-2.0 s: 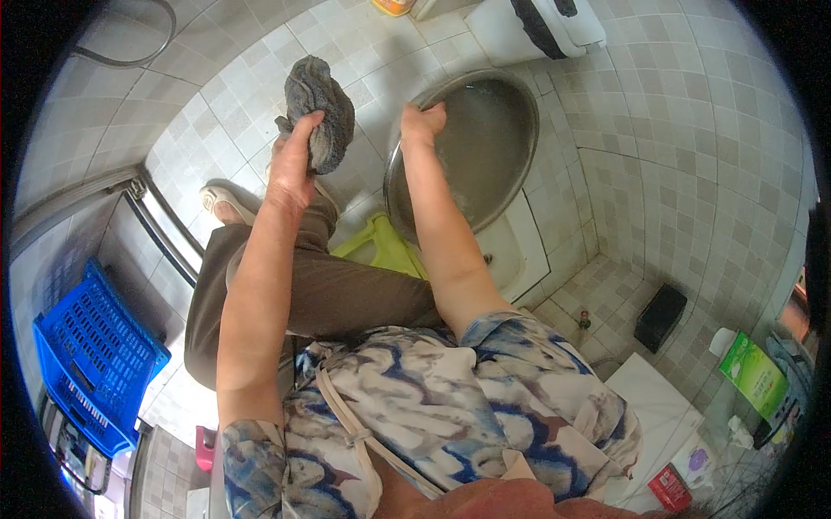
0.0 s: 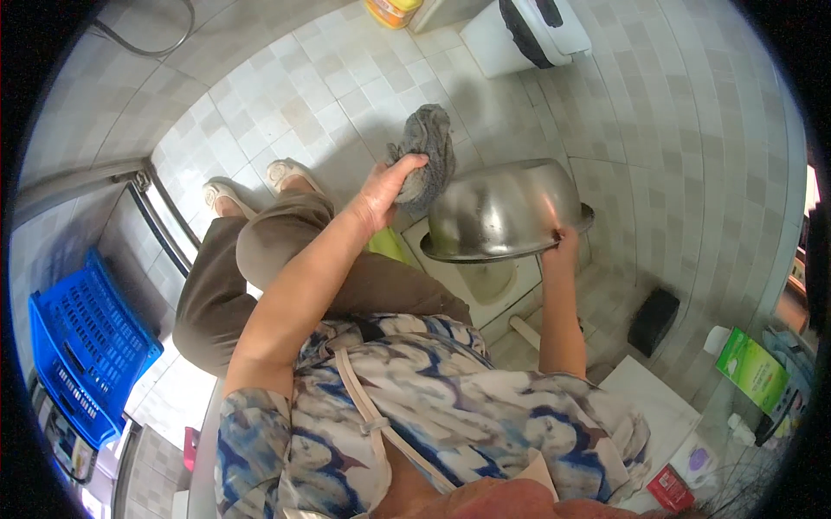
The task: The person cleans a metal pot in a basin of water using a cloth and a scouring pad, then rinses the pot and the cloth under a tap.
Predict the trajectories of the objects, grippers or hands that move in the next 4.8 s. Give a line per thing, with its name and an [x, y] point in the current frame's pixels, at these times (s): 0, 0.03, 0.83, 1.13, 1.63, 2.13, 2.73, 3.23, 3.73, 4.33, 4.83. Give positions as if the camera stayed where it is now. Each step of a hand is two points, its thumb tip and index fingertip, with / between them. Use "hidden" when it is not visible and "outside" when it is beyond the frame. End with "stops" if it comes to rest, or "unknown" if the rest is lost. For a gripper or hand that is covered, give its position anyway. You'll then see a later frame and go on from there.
stainless steel basin: [504, 211] [507, 211] [364, 77] [314, 78] [308, 88] [298, 91] stops
grey cloth: [426, 156] [423, 152] [281, 84] [213, 110] [207, 141] [235, 93] [280, 70] [258, 54] [278, 100] [278, 100] [283, 94]
left hand: [422, 154]/[430, 158] [419, 151]/[427, 155] [245, 92]/[271, 83] [175, 121]/[198, 105] [167, 154]/[190, 142] [197, 112]/[209, 105] [200, 78]/[228, 85] [213, 68]/[213, 76] [202, 90]/[206, 89] [205, 86]/[214, 84] [173, 104]/[182, 100]
right hand: [562, 220]/[550, 204] [563, 221]/[554, 208] [405, 95]/[405, 83] [333, 133]/[325, 127] [347, 164]/[337, 150] [248, 82]/[257, 80] [266, 32]/[283, 28] [270, 24]/[261, 3] [329, 91]/[328, 82] [308, 107]/[307, 100] [270, 118]/[282, 91]

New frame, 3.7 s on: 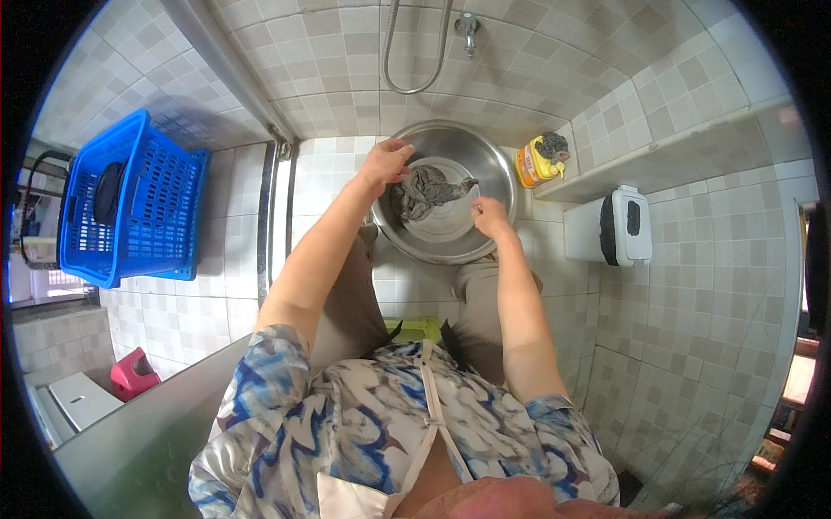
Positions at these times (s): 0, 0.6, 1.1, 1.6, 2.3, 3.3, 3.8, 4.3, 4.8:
grey cloth: [426, 192] [426, 192] [427, 186] [425, 187] [438, 143] [458, 152] [458, 152] [458, 152] [444, 160]
left hand: [413, 148]/[407, 146] [413, 146]/[413, 148] [396, 140]/[396, 140] [403, 137]/[404, 139] [398, 114]/[396, 114] [449, 133]/[445, 132] [452, 142]/[449, 144] [429, 139]/[430, 144] [427, 148]/[431, 154]
right hand: [471, 211]/[472, 204] [446, 211]/[446, 205] [407, 196]/[425, 183] [441, 183]/[451, 182] [447, 146]/[452, 127] [565, 176]/[557, 182] [554, 171]/[547, 178] [536, 177]/[528, 188] [418, 187]/[411, 163]

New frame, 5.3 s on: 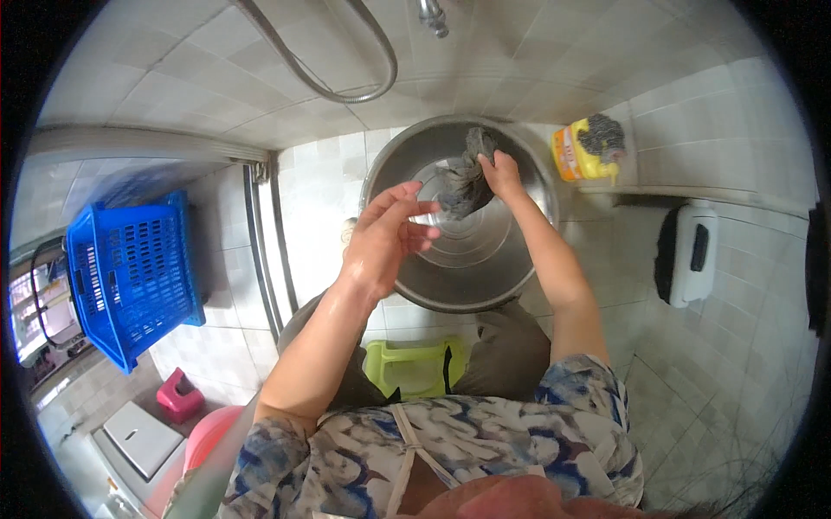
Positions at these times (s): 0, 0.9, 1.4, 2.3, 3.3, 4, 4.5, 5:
grey cloth: [467, 175] [450, 252] [399, 300] [466, 307] [431, 316] [391, 323] [429, 292] [444, 308]
left hand: [409, 191]/[417, 188] [459, 183]/[481, 184] [426, 173]/[439, 173] [456, 192]/[482, 201] [413, 167]/[465, 167] [457, 188]/[469, 182] [448, 187]/[460, 192] [464, 188]/[480, 198]
right hand: [476, 158]/[487, 162] [481, 192]/[498, 174] [426, 282]/[428, 263] [482, 193]/[492, 179] [548, 184]/[498, 165] [425, 249]/[448, 239] [469, 213]/[482, 206] [524, 178]/[528, 161]

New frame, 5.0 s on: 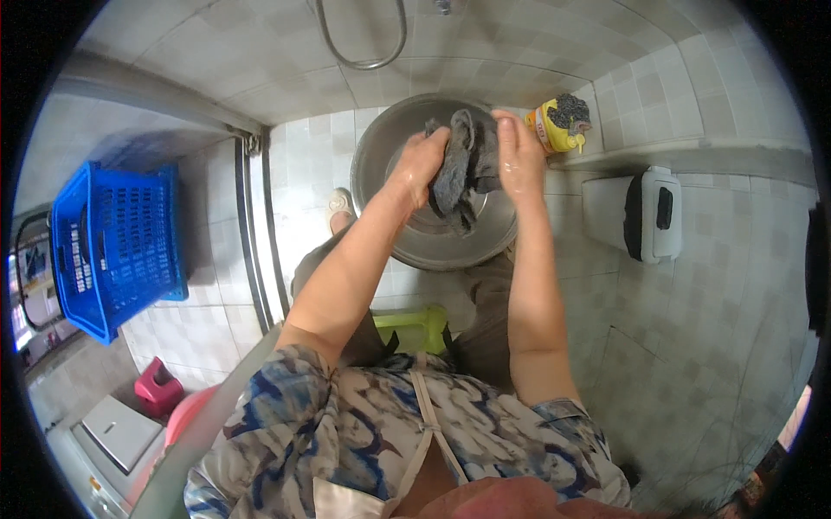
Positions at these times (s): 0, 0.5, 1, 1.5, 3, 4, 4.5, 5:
grey cloth: [461, 165] [481, 140] [440, 166] [468, 142] [451, 126] [459, 161] [464, 158] [423, 152]
left hand: [455, 132]/[467, 143] [427, 115]/[430, 125] [444, 139]/[461, 144] [432, 125]/[452, 126] [403, 102]/[422, 100] [457, 136]/[468, 142] [446, 134]/[467, 139] [429, 138]/[441, 144]
right hand: [503, 126]/[506, 117] [506, 129]/[520, 118] [421, 185]/[440, 176] [504, 139]/[521, 109] [503, 127]/[477, 134] [480, 143]/[494, 140] [487, 126]/[499, 122] [400, 185]/[414, 180]

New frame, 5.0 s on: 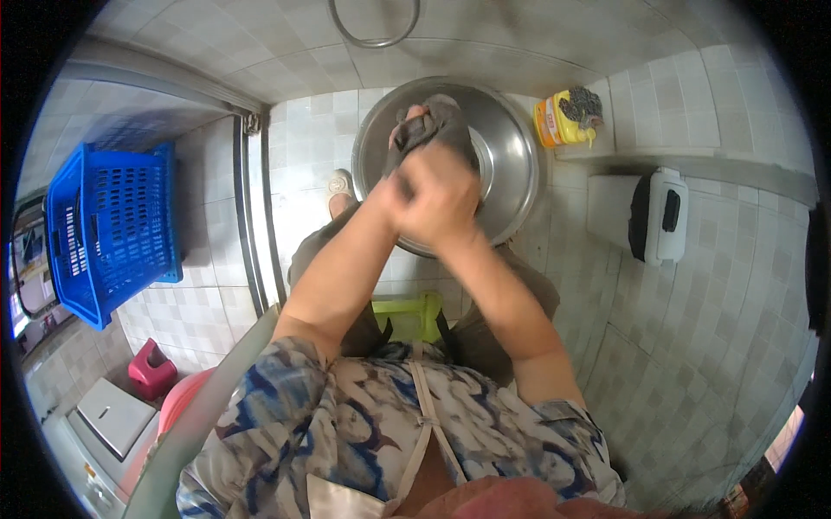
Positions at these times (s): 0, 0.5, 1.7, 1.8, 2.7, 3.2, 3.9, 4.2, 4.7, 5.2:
grey cloth: [435, 138] [472, 140] [467, 134] [469, 141] [498, 142] [471, 139] [424, 161] [466, 156] [470, 146] [481, 182]
left hand: [442, 123]/[453, 131] [445, 97]/[476, 105] [455, 122]/[471, 121] [458, 124]/[475, 124] [462, 115]/[476, 121] [467, 120]/[475, 109] [426, 135]/[445, 132] [448, 133]/[468, 139] [459, 119]/[477, 131] [423, 142]/[411, 123]
right hand: [410, 171]/[425, 167] [512, 107]/[486, 110] [471, 126]/[492, 116] [479, 122]/[501, 113] [545, 115]/[534, 108] [491, 115]/[480, 117] [410, 178]/[413, 158] [477, 134]/[491, 138] [497, 117]/[499, 121] [504, 184]/[492, 181]

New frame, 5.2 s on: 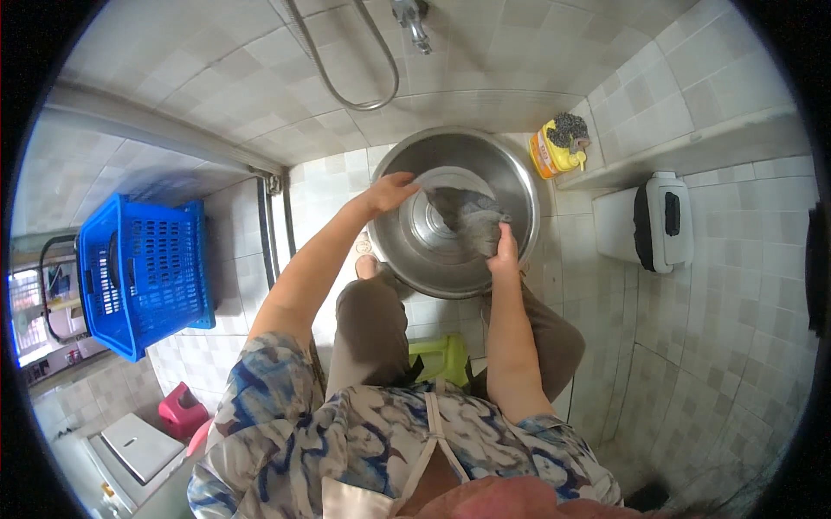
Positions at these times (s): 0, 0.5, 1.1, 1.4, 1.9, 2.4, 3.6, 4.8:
grey cloth: [473, 219] [490, 212] [468, 165] [434, 130] [432, 129] [425, 139] [414, 155] [402, 159]
metal tap handle: [405, 9] [405, 9] [405, 9] outside [399, 1] hidden hidden hidden
left hand: [409, 189]/[398, 173] [393, 195]/[374, 178] [388, 102]/[380, 76] [381, 20]/outside [396, 12]/outside [406, 12]/[408, 2] [410, 152]/[423, 153] [396, 144]/[417, 145]
right hand: [494, 217]/[483, 216] [512, 202]/[514, 209] [480, 147]/[484, 143] [458, 110]/[453, 111] [442, 105]/[437, 103] [437, 126]/[439, 111] [413, 141]/[425, 147] [403, 151]/[407, 162]

